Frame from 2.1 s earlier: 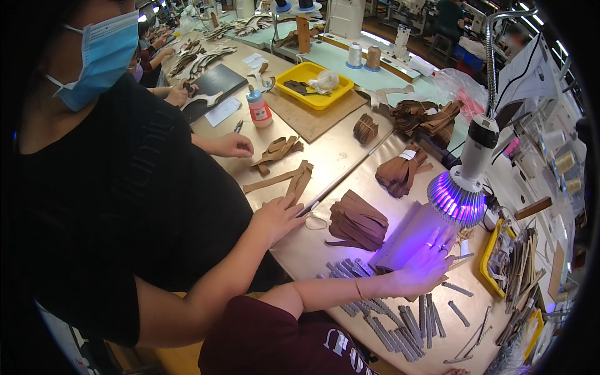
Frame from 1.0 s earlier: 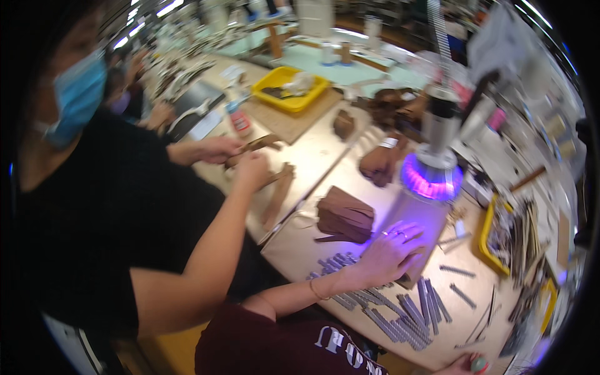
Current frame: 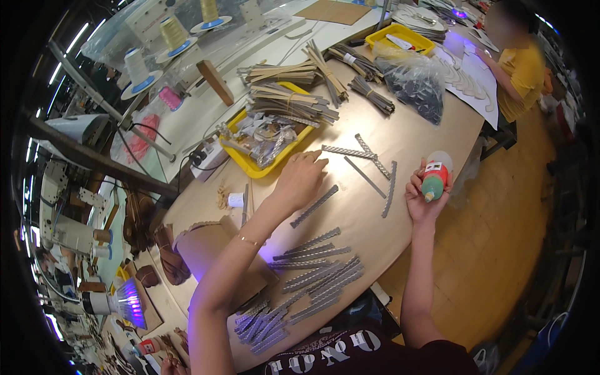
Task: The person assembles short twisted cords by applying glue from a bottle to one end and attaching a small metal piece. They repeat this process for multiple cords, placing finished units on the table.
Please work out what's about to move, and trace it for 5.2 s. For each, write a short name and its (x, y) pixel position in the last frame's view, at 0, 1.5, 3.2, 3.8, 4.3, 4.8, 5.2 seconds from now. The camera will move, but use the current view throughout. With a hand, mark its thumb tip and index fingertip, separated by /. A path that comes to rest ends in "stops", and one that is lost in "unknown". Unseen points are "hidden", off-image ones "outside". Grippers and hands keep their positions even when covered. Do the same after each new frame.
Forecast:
glue bottle with red label and green cap: (435, 176) (427, 178) (359, 190) (346, 193) (331, 199) (431, 175) (438, 184)
short grey braided cord: (347, 152) (340, 207) (337, 212) (328, 213) (337, 213) (347, 212) (347, 212)
left hand: (322, 176)/(324, 160) (359, 225)/(350, 200) (349, 241)/(330, 218) (338, 242)/(320, 217) (334, 240)/(317, 218) (331, 232)/(318, 216) (329, 222)/(325, 218)
right hand: (452, 172)/(424, 159) (429, 173)/(426, 165) (336, 196)/(380, 168) (325, 199)/(367, 170) (311, 206)/(351, 174) (432, 167)/(433, 163) (450, 179)/(433, 167)

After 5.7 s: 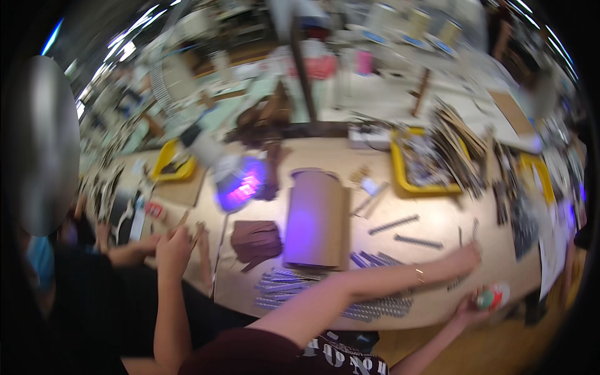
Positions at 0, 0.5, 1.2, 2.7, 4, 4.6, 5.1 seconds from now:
glue bottle with red label and green cap: (491, 297) (497, 292) (492, 297) (476, 264) (442, 251) (437, 248) (435, 250)
short grey braided cord: (474, 234) (456, 242) (425, 252) (419, 258) (410, 251) (401, 246) (401, 247)
left hand: (462, 263)/(466, 257) (489, 244)/(491, 239) (417, 247)/(422, 242) (421, 283)/(421, 251) (402, 282)/(403, 251) (393, 276)/(393, 246) (397, 275)/(395, 245)
right hand: (497, 302)/(496, 284) (506, 295)/(504, 283) (502, 299)/(499, 285) (471, 257)/(490, 258) (426, 244)/(466, 250) (422, 242)/(454, 247) (421, 242)/(462, 247)

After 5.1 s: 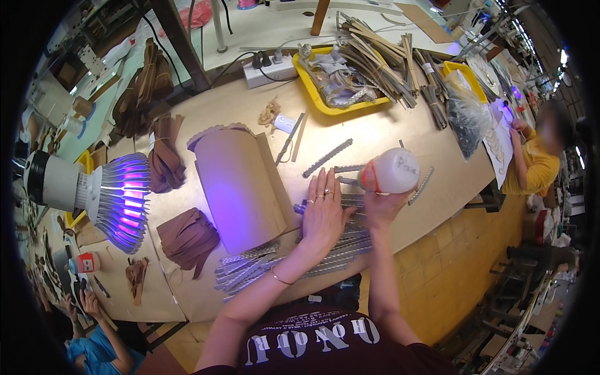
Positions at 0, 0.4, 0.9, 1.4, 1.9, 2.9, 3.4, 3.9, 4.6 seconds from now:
glue bottle with red label and green cap: (388, 173) (447, 193) (444, 205) (441, 207) (437, 175) (452, 193) stops
short grey braided cord: (348, 181) (371, 189) (371, 189) (371, 189) hidden hidden hidden hidden hidden
short grey braided cord: (422, 186) (422, 186) (422, 186) (422, 183) (367, 240) (267, 207) (253, 188) (237, 203) (241, 204)
left hand: (350, 208)/(336, 179) (349, 200)/(336, 176) (341, 195)/(341, 186) (408, 202)/(403, 192) (362, 231)/(360, 225) (256, 217)/(255, 178) (245, 244)/(223, 218) (283, 244)/(248, 204) (286, 247)/(254, 210)
right hand: (367, 168)/(414, 161) (450, 185)/(450, 185) (457, 204)/(449, 197) (455, 207)/(445, 198) (439, 159)/(440, 161) (315, 193)/(312, 174) (274, 174)/(272, 175) (262, 196)/(267, 188) (270, 203)/(275, 196)

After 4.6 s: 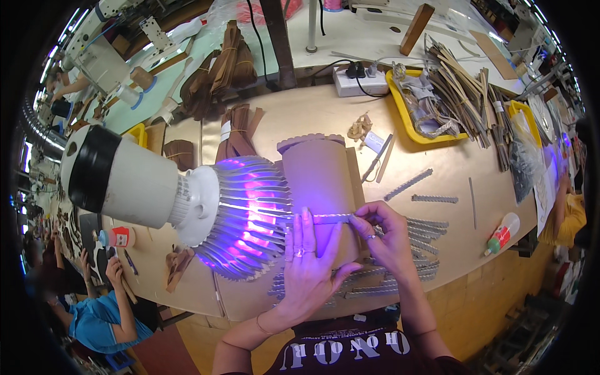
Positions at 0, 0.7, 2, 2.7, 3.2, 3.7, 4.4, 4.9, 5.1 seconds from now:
short grey braided cord: (328, 218) (340, 229) (452, 244) (457, 242) (456, 242) (461, 243) (455, 247) stops
left hand: (358, 267)/(336, 225) (328, 267)/(285, 230) (439, 274)/(455, 261) (445, 273)/(460, 247) (441, 267)/(458, 239) (444, 265)/(465, 227) (442, 261)/(457, 238) (441, 263)/(455, 242) (440, 264)/(454, 248)
right hand: (352, 221)/(357, 214) (386, 246)/(381, 249) (463, 271)/(460, 275) (473, 257)/(468, 260) (467, 253)/(470, 256) (476, 244)/(486, 245) (460, 265)/(467, 272) (455, 265)/(464, 271) (454, 264)/(463, 270)

